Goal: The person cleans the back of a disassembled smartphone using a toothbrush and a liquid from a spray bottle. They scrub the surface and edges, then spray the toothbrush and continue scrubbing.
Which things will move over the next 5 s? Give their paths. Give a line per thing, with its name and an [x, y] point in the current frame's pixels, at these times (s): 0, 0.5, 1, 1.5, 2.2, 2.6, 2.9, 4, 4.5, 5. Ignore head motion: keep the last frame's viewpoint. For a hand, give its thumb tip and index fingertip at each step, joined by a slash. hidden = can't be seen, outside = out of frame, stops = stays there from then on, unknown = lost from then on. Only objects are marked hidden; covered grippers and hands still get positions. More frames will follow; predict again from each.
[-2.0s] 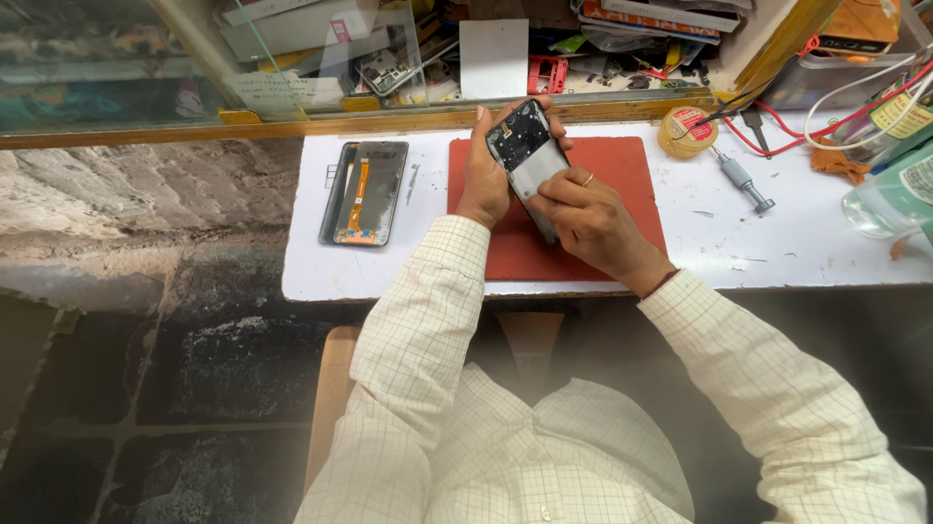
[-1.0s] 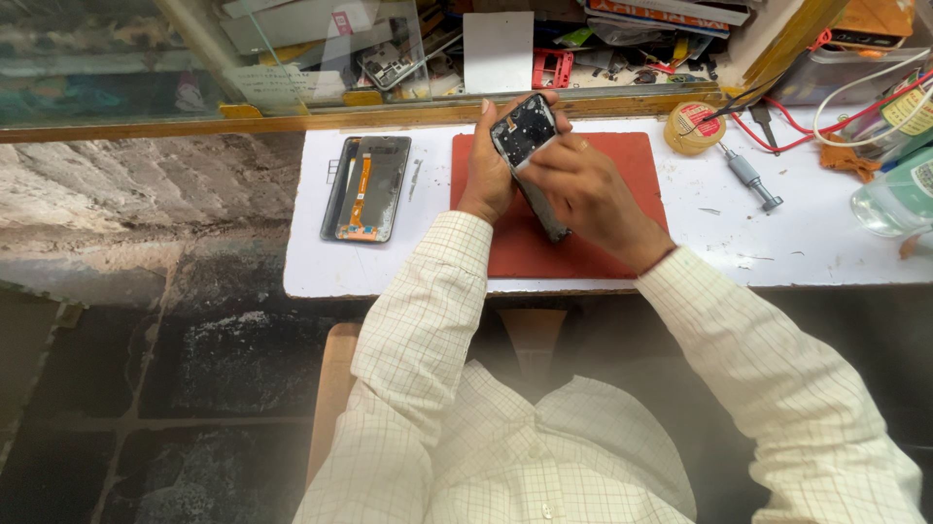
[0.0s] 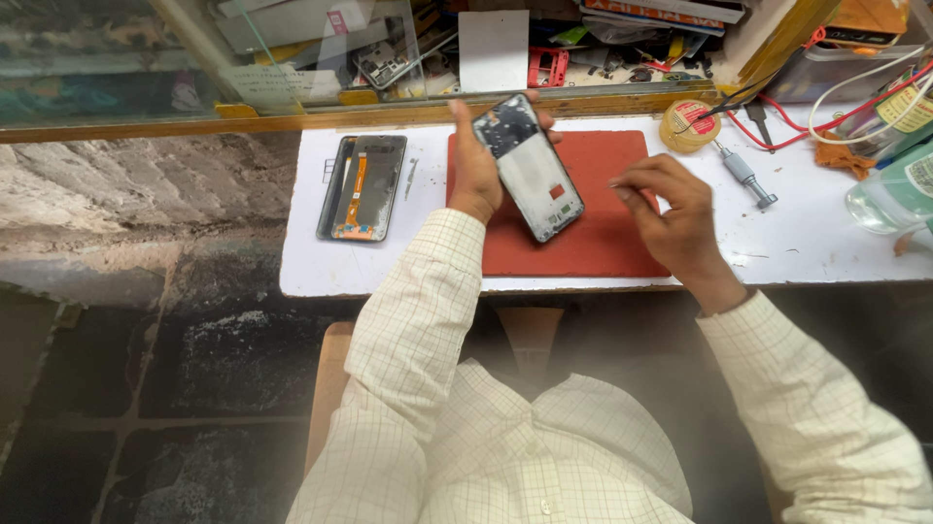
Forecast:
disassembled smartphone frame: [528, 169] [516, 172] [462, 139] [449, 157] [584, 162] [546, 228] [530, 177] [532, 160] stops
small metal scraper blade: [614, 186] [665, 198] [644, 214] [651, 200] [639, 200] [628, 208] [646, 213] [504, 124] [505, 123] [501, 131]
left hand: [451, 102]/[533, 100] [429, 106]/[520, 98] [335, 116]/[452, 93] [333, 143]/[438, 119] [527, 156]/[613, 159] [508, 169]/[587, 177] [475, 99]/[552, 106] [471, 103]/[542, 96] stops
right hand: [622, 191]/[617, 182] [669, 203]/[669, 197] [649, 216]/[650, 211] [651, 201]/[657, 196] [642, 216]/[645, 212] [632, 210]/[633, 208] [653, 207]/[655, 200] [511, 133]/[510, 126] [513, 132]/[515, 122] [505, 141]/[504, 130]

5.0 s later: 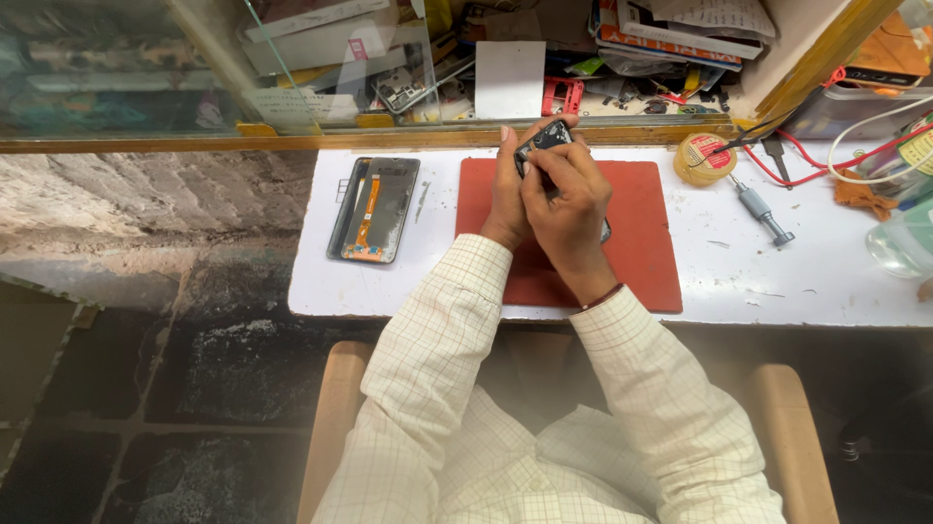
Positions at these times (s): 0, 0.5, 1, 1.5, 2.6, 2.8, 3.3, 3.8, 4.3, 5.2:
disassembled smartphone frame: [561, 183] [562, 184] [560, 193] [561, 191] [589, 167] [627, 141] [598, 184] [581, 210] stops
small metal scraper blade: [526, 154] [532, 149] hidden hidden hidden hidden hidden [636, 190] [574, 197] hidden
left hand: [502, 124]/[574, 121] [502, 124]/[573, 120] [503, 124]/[575, 121] [504, 121]/[580, 121] [501, 114]/[591, 127] [508, 115]/[582, 117] [527, 128]/[573, 158] [546, 226]/[547, 204] [553, 248]/[548, 202] [547, 244]/[548, 205]
right hand: [530, 165]/[529, 154] [538, 157]/[540, 147] [543, 166]/[531, 157] [576, 230]/[554, 216] [639, 121]/[639, 111] [687, 143]/[690, 139] [658, 183]/[658, 177] [637, 198]/[643, 196] [579, 209]/[579, 198] [559, 217]/[560, 209]

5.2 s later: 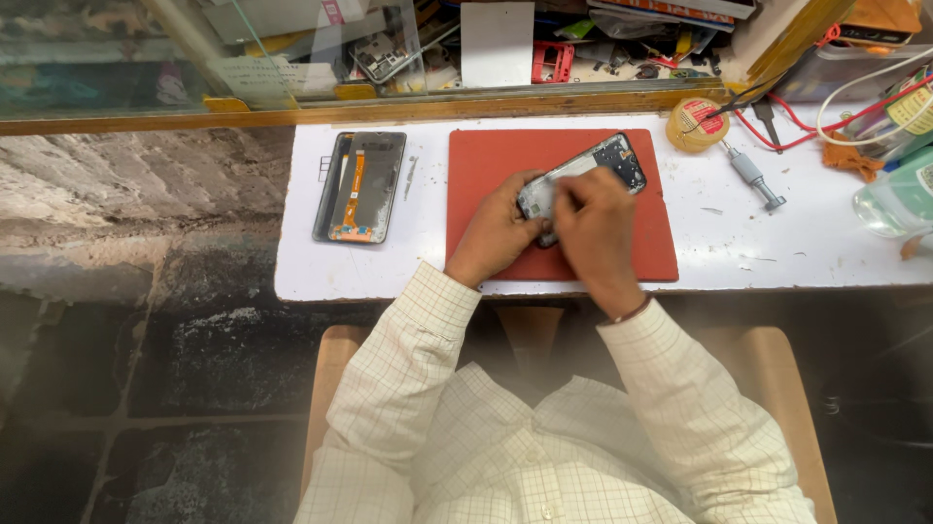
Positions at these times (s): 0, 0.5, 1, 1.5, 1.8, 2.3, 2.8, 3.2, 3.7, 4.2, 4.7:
disassembled smartphone frame: [580, 185] [581, 182] [569, 184] [575, 163] [569, 161] stops
small metal scraper blade: hidden hidden [592, 164] [579, 149] [570, 105] [567, 107] hidden hidden hidden hidden hidden
left hand: [546, 222]/[546, 181] [543, 217]/[546, 179] [541, 124]/[560, 120] [496, 112]/[566, 89] [496, 116]/[572, 98] [494, 115]/[571, 103] [497, 121]/[568, 104] [492, 122]/[566, 101] [494, 123]/[574, 110] [493, 119]/[570, 100] [478, 121]/[573, 94]
right hand: [559, 193]/[559, 184] [548, 197]/[548, 188] [597, 174]/[599, 168] [582, 157]/[586, 148] [576, 119]/[580, 104] [573, 115]/[576, 97] [559, 134]/[562, 123] [559, 137]/[560, 123] [559, 140]/[560, 129] [556, 142]/[553, 130] [562, 132]/[562, 119]

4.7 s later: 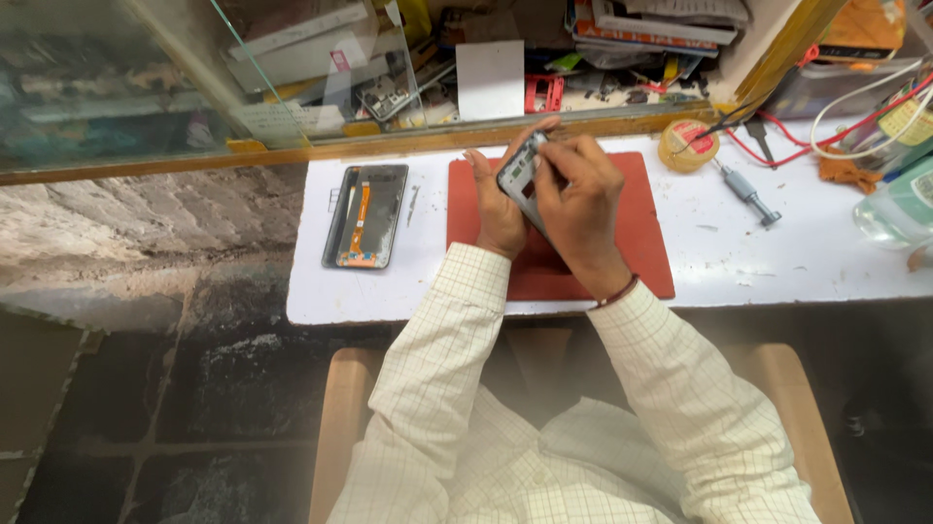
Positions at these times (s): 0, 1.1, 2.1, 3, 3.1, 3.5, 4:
disassembled smartphone frame: [544, 192] [553, 189] [553, 209] [553, 209] [555, 209] [555, 207] [565, 219]
left hand: [460, 155]/[550, 126] [477, 145]/[554, 133] [493, 133]/[576, 138] [493, 134]/[572, 141] [497, 137]/[571, 144] [496, 132]/[576, 140] [502, 138]/[573, 148]
right hand: [538, 163]/[538, 151] [528, 197]/[520, 187] [561, 227]/[543, 214] [571, 245]/[549, 233] [554, 204]/[538, 195] [576, 257]/[554, 241] [577, 186]/[575, 177]

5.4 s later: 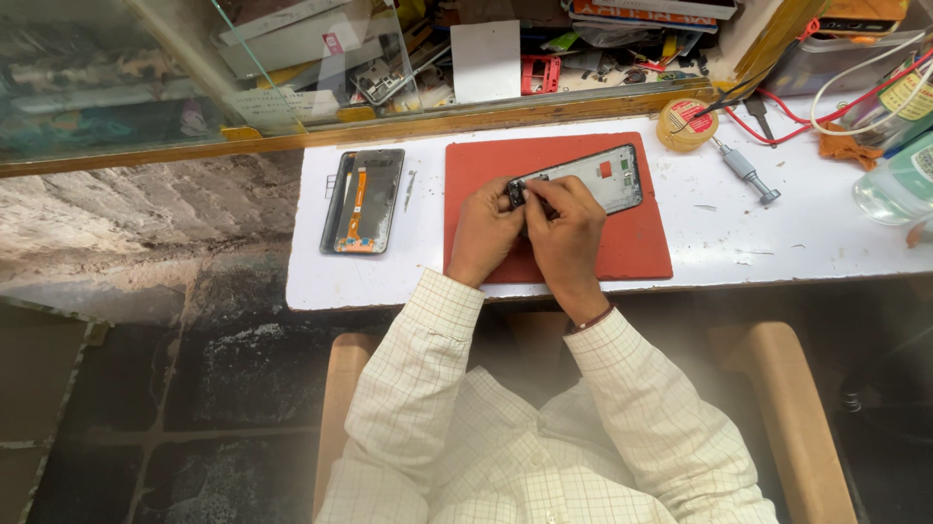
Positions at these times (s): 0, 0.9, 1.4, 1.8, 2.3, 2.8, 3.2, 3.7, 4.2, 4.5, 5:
disassembled smartphone frame: [579, 191] [570, 194] [568, 193] [537, 198] [533, 188] stops
small metal scraper blade: [522, 186] hidden hidden [587, 175] [536, 138] [531, 126] [517, 142] [531, 124] [517, 141] [502, 149] [490, 161]
left hand: [527, 202]/[534, 189] [532, 209]/[532, 195] [530, 209]/[531, 195] [502, 155]/[517, 156] [465, 118]/[532, 121] [466, 128]/[539, 119] [460, 131]/[538, 120] [466, 132]/[541, 124] [456, 133]/[539, 120] [445, 132]/[536, 115] [457, 126]/[535, 123]
right hand: [528, 191]/[527, 181] [612, 160]/[610, 159] [590, 168]/[590, 165] [590, 186]/[590, 178] [541, 145]/[542, 137] [536, 131]/[536, 120] [523, 144]/[523, 134] [536, 131]/[535, 122] [522, 146]/[523, 136] [509, 159]/[512, 150] [496, 166]/[497, 159]

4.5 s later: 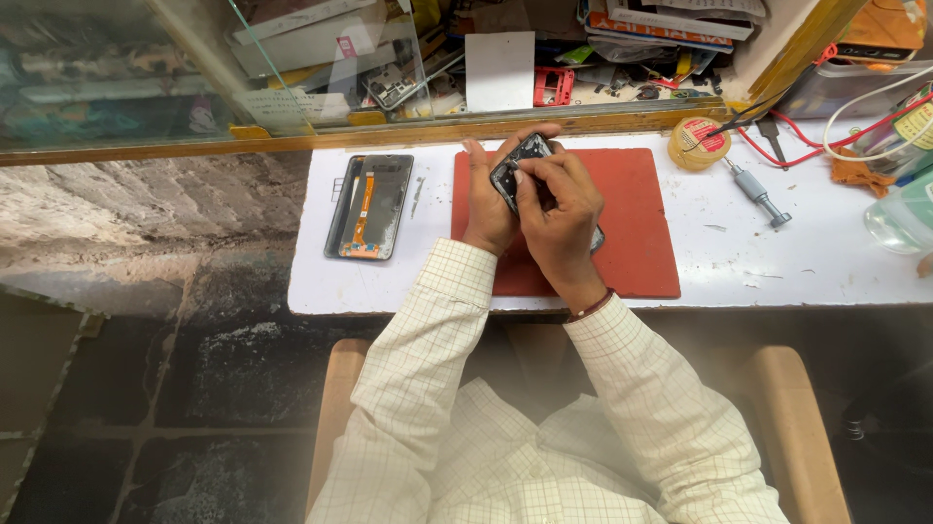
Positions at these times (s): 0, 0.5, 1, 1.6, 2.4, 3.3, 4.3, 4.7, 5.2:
disassembled smartphone frame: [542, 196] [540, 199] [540, 201] [545, 203] [553, 173] [573, 207] [572, 209] [565, 219] [568, 217]
small metal scraper blade: [513, 164] [501, 176] hidden hidden hidden [625, 188] [547, 196] hidden hidden
left hand: [457, 143]/[548, 131] [469, 138]/[547, 139] [470, 132]/[550, 135] [475, 129]/[551, 130] [500, 140]/[552, 151] [533, 225]/[533, 199] [532, 230]/[532, 209] [522, 221]/[525, 189] [521, 221]/[528, 195]
right hand: [520, 175]/[524, 166] [506, 181]/[508, 174] [551, 226]/[530, 220] [532, 179]/[519, 173] [558, 232]/[544, 229] [631, 199]/[638, 194] [547, 204]/[548, 199] [538, 206]/[534, 196] [531, 209]/[516, 199]

